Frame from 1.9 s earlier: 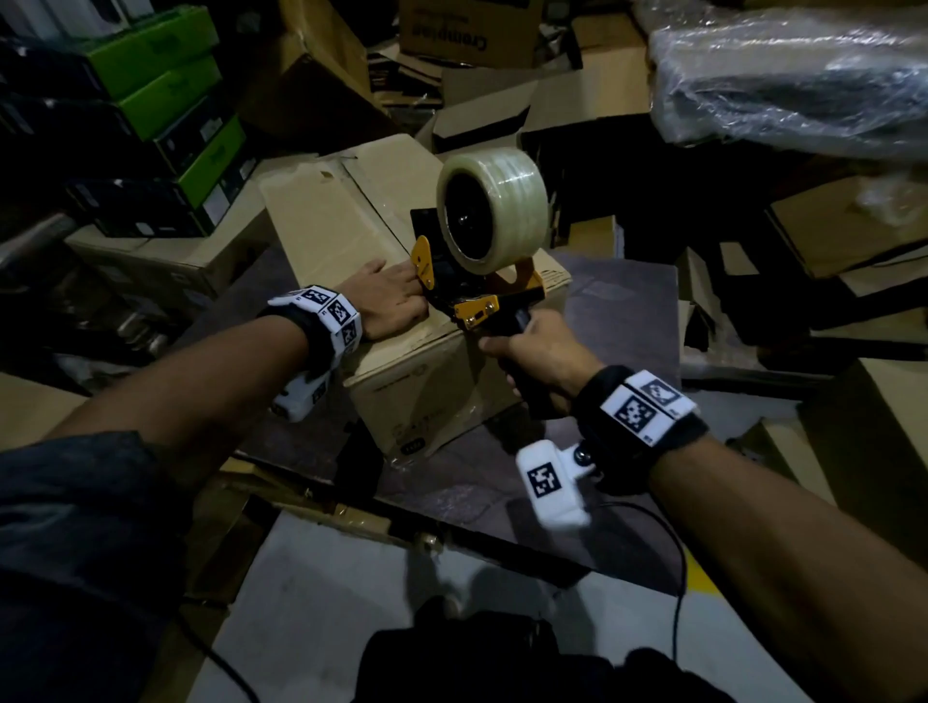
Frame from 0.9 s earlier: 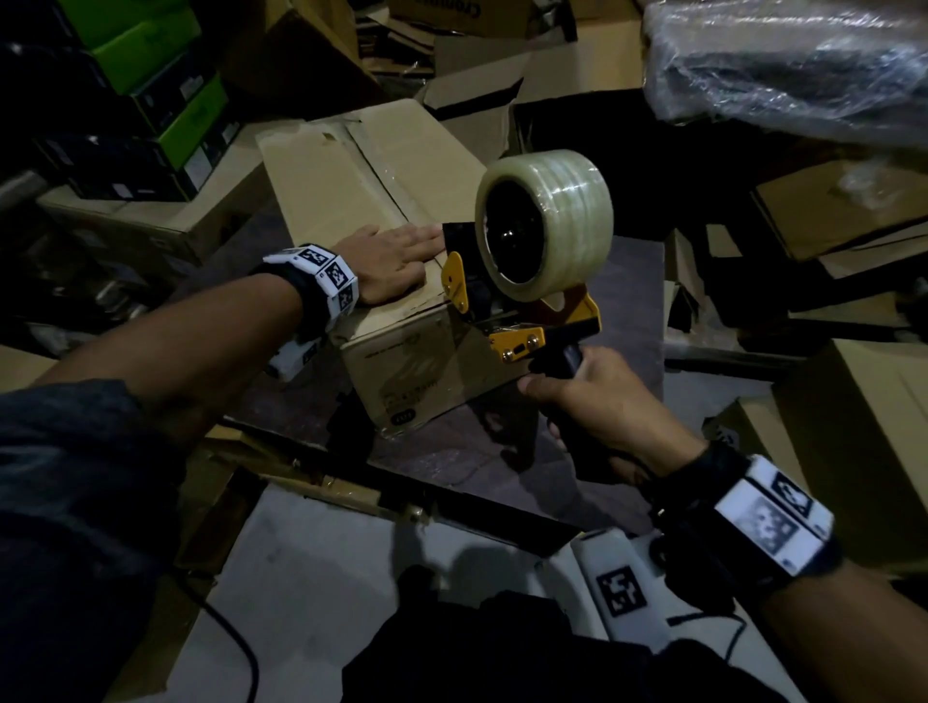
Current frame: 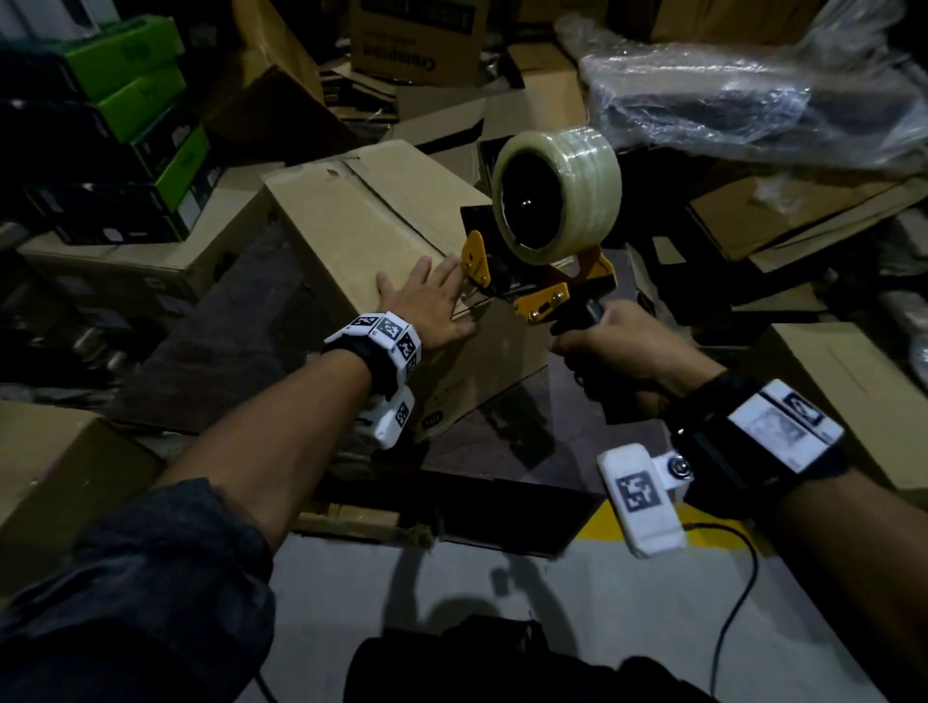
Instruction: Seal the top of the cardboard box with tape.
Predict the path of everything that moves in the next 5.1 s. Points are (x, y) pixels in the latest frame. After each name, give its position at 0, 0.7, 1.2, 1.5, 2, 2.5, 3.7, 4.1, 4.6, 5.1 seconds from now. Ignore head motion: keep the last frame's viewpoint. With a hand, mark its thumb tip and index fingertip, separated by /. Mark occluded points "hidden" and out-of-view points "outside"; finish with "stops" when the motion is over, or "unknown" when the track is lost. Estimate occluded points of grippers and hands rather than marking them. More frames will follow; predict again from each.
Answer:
yellow and black tape dispenser with clear tape roll: (551, 254) (543, 294) (580, 340) (578, 346) (564, 372) (590, 414) (609, 387) stops
left hand: (477, 325)/(462, 260) (478, 320)/(475, 273) (481, 318)/(485, 272) (477, 315)/(485, 271) (456, 290)/(477, 271) (506, 305)/(472, 271) (504, 327)/(463, 273) (509, 327)/(471, 276) (458, 320)/(426, 283) (344, 232)/(324, 214)
right hand: (552, 343)/(563, 337) (552, 376)/(553, 362) (594, 426)/(609, 421) (581, 425)/(591, 421) (564, 456)/(578, 449) (585, 488)/(598, 485) (586, 425)/(595, 434) (620, 404)/(620, 411) (468, 234)/(469, 252) (402, 223)/(400, 237)

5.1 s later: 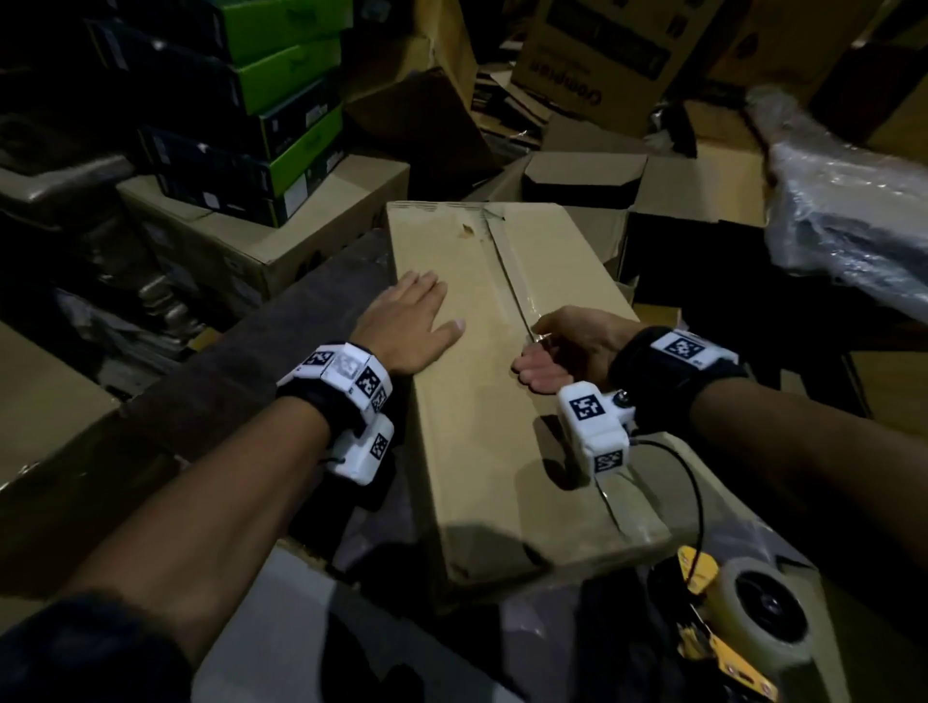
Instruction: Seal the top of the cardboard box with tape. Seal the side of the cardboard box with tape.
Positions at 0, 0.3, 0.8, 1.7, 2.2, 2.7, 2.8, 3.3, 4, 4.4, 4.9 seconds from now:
yellow and black tape dispenser with clear tape roll: (732, 635) (732, 635) (732, 635) (732, 635) (732, 635) (732, 635) (732, 635) (721, 617) (797, 600) (814, 590) (836, 593)
left hand: (457, 320)/(440, 281) (447, 313)/(439, 278) (443, 313)/(437, 275) (440, 304)/(425, 287) (513, 427)/(482, 403) (576, 557)/(519, 476) (570, 552)/(519, 479) (525, 479)/(488, 429) (645, 541)/(626, 513) (755, 548)/(761, 614) (715, 579)/(748, 654)
right hand: (531, 331)/(524, 353) (506, 274)/(491, 292) (490, 196)/(481, 216) (562, 377)/(538, 393) (658, 498)/(641, 504) (733, 653)/(720, 657) (735, 668)/(760, 664) (668, 689)/(668, 687) (719, 685)/(738, 668) outside/(747, 685) outside

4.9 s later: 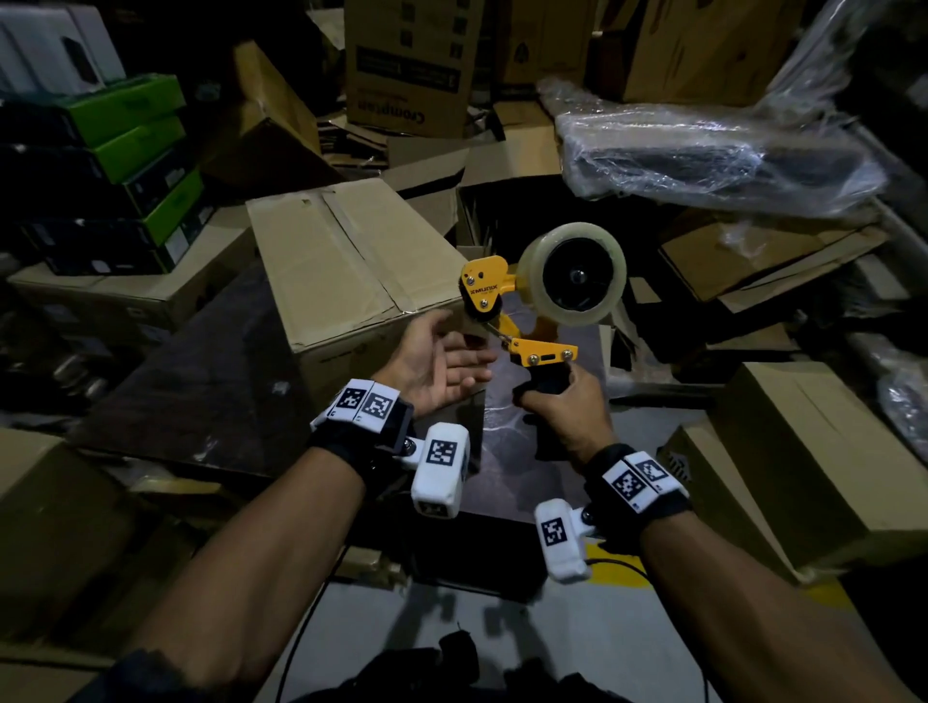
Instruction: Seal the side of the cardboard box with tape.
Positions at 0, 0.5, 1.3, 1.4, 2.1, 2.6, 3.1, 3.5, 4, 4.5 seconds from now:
yellow and black tape dispenser with clear tape roll: (544, 316) (531, 309) (551, 284) (553, 283) (425, 266) (376, 266) (373, 278) stops
left hand: (456, 315)/(485, 348) (459, 336)/(481, 347) (442, 349)/(447, 346) (428, 355)/(435, 354) (283, 329)/(291, 350) (272, 343)/(282, 360) (282, 350)/(275, 356) (287, 355)/(285, 345) (300, 368)/(292, 358) (293, 336)/(298, 341)
right hand: (522, 398)/(533, 384) (527, 396)/(537, 379) (546, 354)/(551, 359) (548, 353)/(553, 358) (446, 319)/(471, 326) (413, 307)/(431, 305) (420, 319)/(435, 312) (424, 321)/(429, 309) stops

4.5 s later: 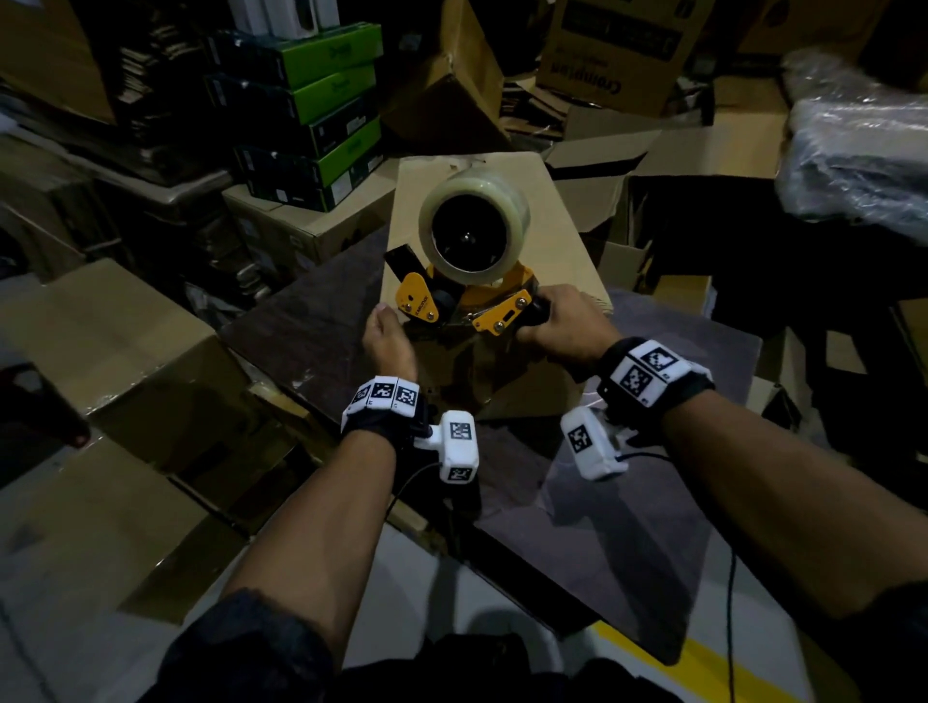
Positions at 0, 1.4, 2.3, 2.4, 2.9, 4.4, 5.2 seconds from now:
yellow and black tape dispenser with clear tape roll: (470, 270) (546, 275) (613, 273) (631, 280) (611, 303) (619, 391) (608, 422)
left hand: (384, 308)/(391, 312) (326, 290)/(341, 304) (354, 287)/(311, 309) (355, 288)/(312, 308) (362, 279)/(307, 289) (495, 308)/(468, 291) (503, 311)/(484, 287)
right hand: (518, 335)/(524, 323) (587, 329)/(601, 325) (651, 326)/(666, 322) (667, 335)/(677, 331) (654, 351)/(672, 349) (625, 447)/(636, 454) (596, 475)/(600, 480)

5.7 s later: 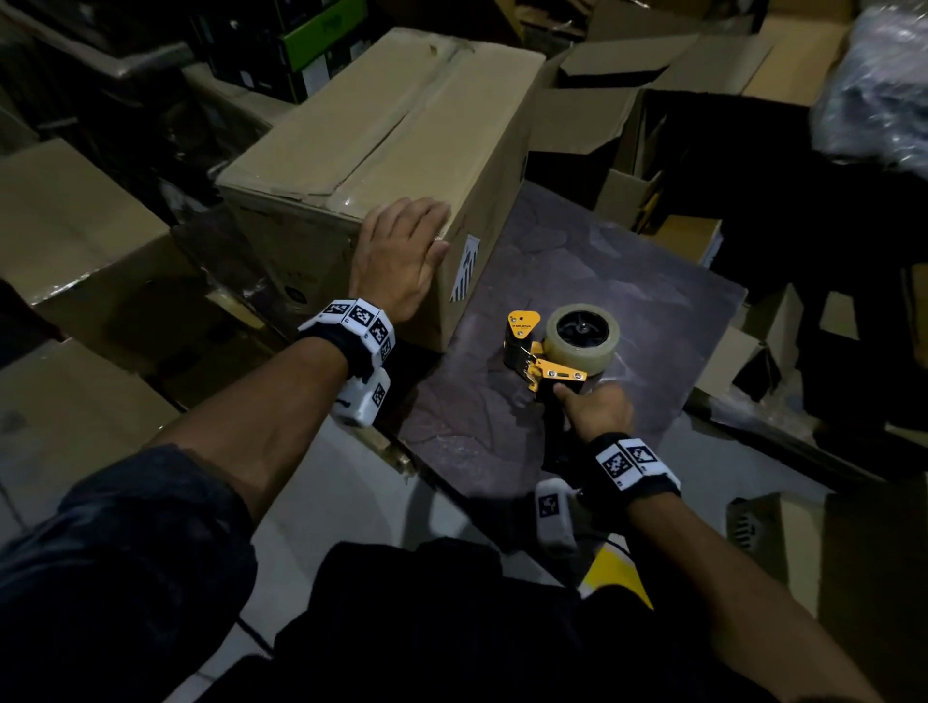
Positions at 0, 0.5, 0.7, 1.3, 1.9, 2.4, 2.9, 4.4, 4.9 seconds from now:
yellow and black tape dispenser with clear tape roll: (563, 358) (535, 341) stops
brown cardboard box with taped top seam: (384, 174) (384, 174) (384, 174) (384, 174) (384, 174) (384, 174) (344, 163) (321, 147) (292, 150)
left hand: (441, 239)/(437, 208) (376, 226)/(385, 186) (345, 216)/(357, 180) (286, 204)/(303, 173) (260, 183)/(276, 159) (246, 171)/(224, 141) (217, 135)/(177, 153) (207, 161)/(146, 227) (225, 152)/(179, 205)
right hand: (558, 388)/(577, 404) (423, 239)/(435, 232) (377, 216)/(399, 200) (383, 239)/(386, 200) (388, 222)/(418, 200) (391, 218)/(456, 207) (296, 215)/(339, 211) (420, 105)/(444, 114) (422, 134)/(465, 127)

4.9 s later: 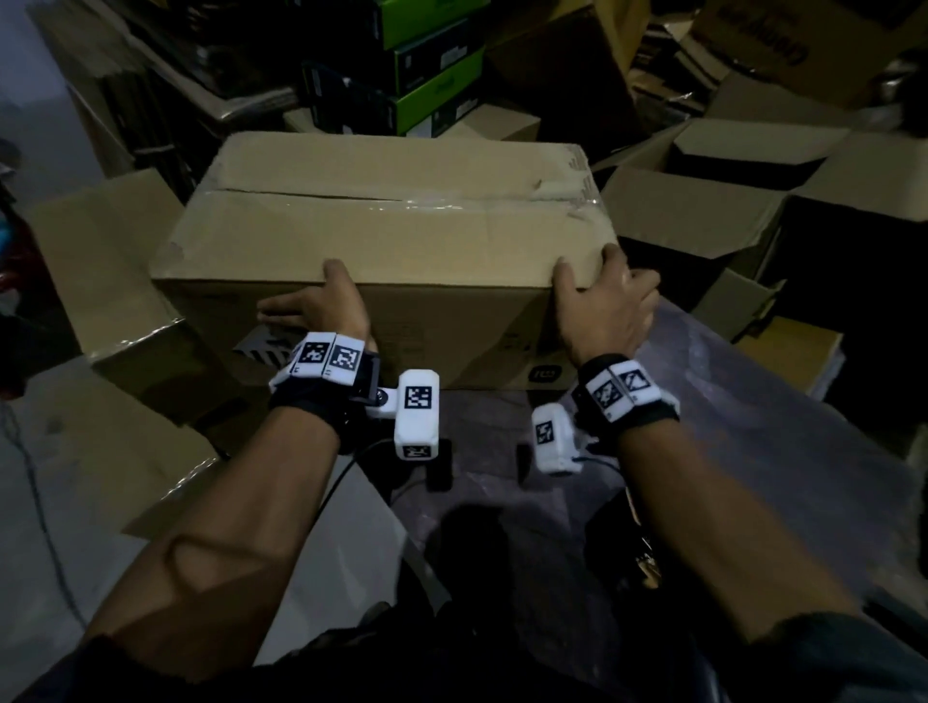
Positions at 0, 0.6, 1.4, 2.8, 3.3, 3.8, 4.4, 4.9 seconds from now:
yellow and black tape dispenser with clear tape roll: (647, 558) (647, 558) (647, 558) (647, 558) (647, 558) (647, 558) (683, 561) (708, 561)
brown cardboard box with taped top seam: (399, 254) (368, 262) (380, 276) (519, 285) (521, 280) (522, 288) stops
left hand: (329, 261)/(265, 309) (348, 261)/(277, 300) (351, 262)/(278, 293) (450, 243)/(395, 237) (453, 282)/(423, 264) (483, 495)/(467, 415) (573, 583)/(560, 548) (595, 524)/(603, 567)
right hand: (561, 264)/(609, 255) (505, 263)/(534, 249) (484, 205)/(503, 191) unknown

